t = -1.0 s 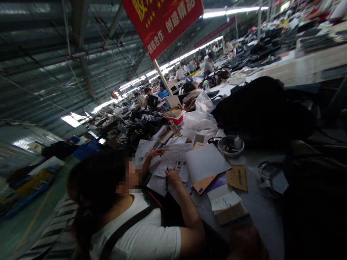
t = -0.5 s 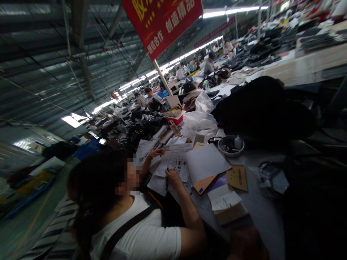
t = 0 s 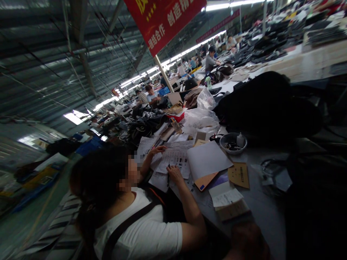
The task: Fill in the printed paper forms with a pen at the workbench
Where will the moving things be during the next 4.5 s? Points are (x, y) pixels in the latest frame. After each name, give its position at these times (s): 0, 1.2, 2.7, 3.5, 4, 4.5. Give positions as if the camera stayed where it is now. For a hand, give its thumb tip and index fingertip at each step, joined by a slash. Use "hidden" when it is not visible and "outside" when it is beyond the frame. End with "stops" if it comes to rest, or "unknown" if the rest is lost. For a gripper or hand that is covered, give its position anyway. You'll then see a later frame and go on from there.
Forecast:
left hand: (180, 142)/(181, 141) (273, 244)/(261, 233) (269, 241)/(260, 232) (271, 243)/(261, 231) (272, 245)/(263, 233) (270, 245)/(262, 235)

